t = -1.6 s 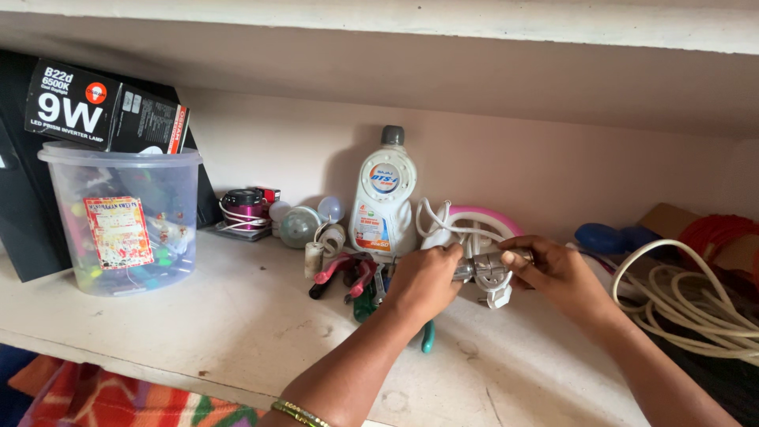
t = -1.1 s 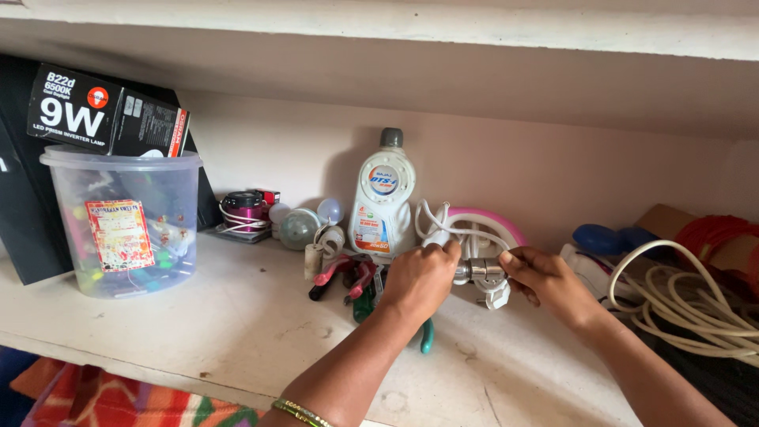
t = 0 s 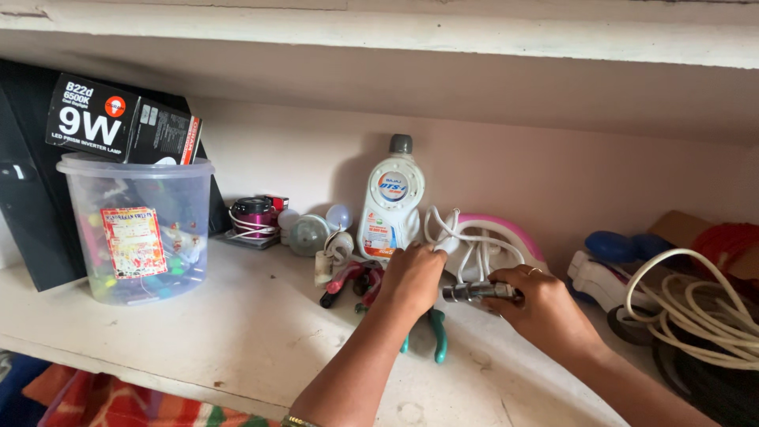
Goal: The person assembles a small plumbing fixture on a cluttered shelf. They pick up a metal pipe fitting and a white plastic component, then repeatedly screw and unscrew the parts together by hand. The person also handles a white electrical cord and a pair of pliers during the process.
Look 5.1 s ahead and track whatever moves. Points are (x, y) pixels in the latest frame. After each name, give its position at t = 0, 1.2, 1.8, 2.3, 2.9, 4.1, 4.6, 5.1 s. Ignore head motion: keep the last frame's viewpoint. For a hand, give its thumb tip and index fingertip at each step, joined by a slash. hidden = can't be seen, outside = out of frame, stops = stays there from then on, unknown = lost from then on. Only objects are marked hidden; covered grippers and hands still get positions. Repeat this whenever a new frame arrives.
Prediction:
chrome metal pipe fitting: (477, 291) (462, 313) (455, 322) (452, 325) (468, 314) stops
white cylindrical capacitor with wires: (323, 267) (323, 267) (323, 267) (323, 267) (323, 267) (317, 254) (404, 281) (499, 311)
left hand: (426, 273)/(437, 268) (446, 313)/(459, 298) (442, 302)/(456, 300) (442, 309)/(459, 304) (445, 282)/(464, 268) (307, 220)/(313, 220) (376, 199)/(391, 179) (518, 262)/(514, 257)
right hand: (488, 304)/(491, 280) (468, 335)/(453, 306) (466, 344)/(449, 311) (469, 347)/(452, 311) (493, 319)/(473, 301) (485, 318)/(474, 308) (508, 279)/(505, 270) (546, 250)/(534, 246)

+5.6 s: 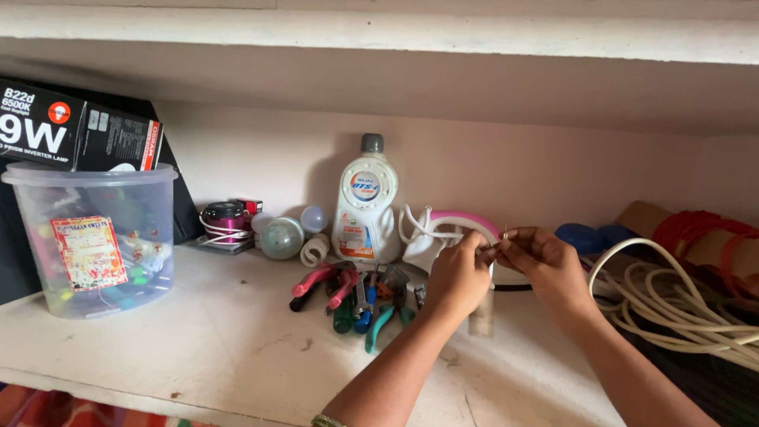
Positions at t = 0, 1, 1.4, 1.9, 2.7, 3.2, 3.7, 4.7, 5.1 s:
white cylindrical capacitor with wires: (480, 314) (469, 322) (468, 323) (466, 325) (414, 282) (407, 280) (407, 284) (408, 293) (406, 291)

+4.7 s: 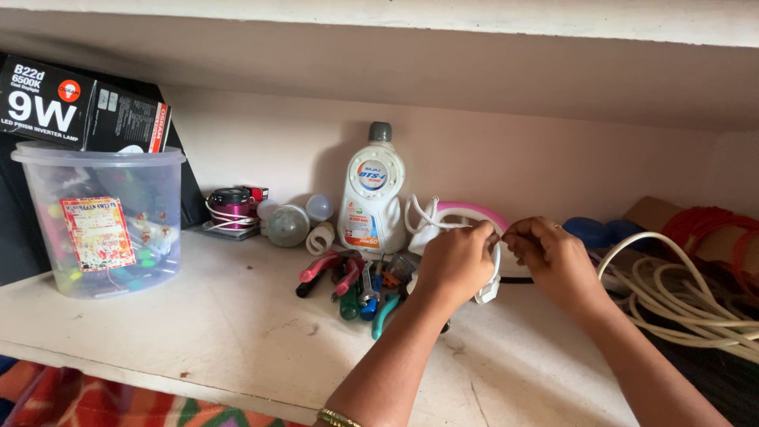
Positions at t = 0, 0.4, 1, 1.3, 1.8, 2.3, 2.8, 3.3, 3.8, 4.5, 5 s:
white cylindrical capacitor with wires: (414, 285) (412, 283) (410, 280) hidden hidden hidden (413, 279) (414, 281) (411, 282) (414, 271) (412, 265)
left hand: (484, 245)/(488, 241) (488, 242)/(494, 242) (480, 249)/(491, 232) (484, 243)/(491, 235) (487, 231)/(493, 223) (483, 241)/(484, 231) (477, 244)/(485, 229) (479, 243)/(485, 229) (478, 241)/(480, 228) (477, 239)/(489, 226) (482, 245)/(493, 234)
right hand: (516, 243)/(514, 230) (523, 237)/(517, 228) (512, 245)/(509, 237) (518, 235)/(518, 228) (525, 231)/(523, 224) (518, 228)/(513, 238) (514, 240)/(516, 230) (513, 236)/(516, 230) (511, 241)/(518, 220) (515, 244)/(512, 229) (511, 250)/(506, 234)

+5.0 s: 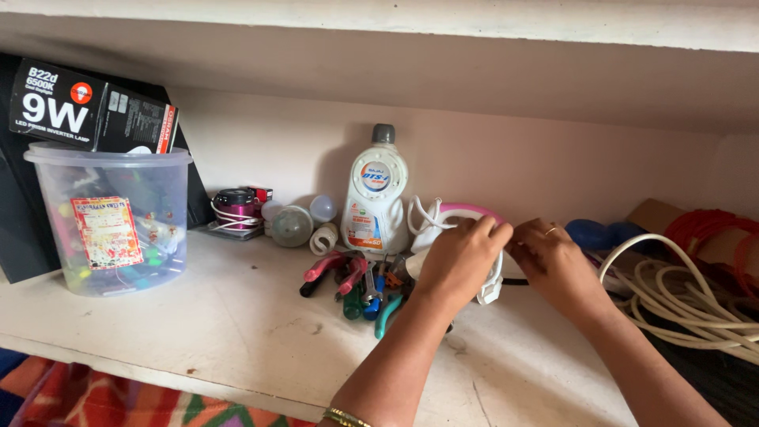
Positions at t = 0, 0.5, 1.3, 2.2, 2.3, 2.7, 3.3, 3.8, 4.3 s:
white cylindrical capacitor with wires: (416, 266) (421, 266) (417, 275) (417, 275) (416, 275) (415, 281) stops
right hand: (515, 251)/(509, 235) (522, 259)/(521, 248) (515, 254)/(518, 236) (516, 249)/(518, 235) (518, 250)/(517, 234) (524, 243)/(519, 227) (519, 245)/(517, 230) (517, 246)/(518, 233) (523, 248)/(514, 236)

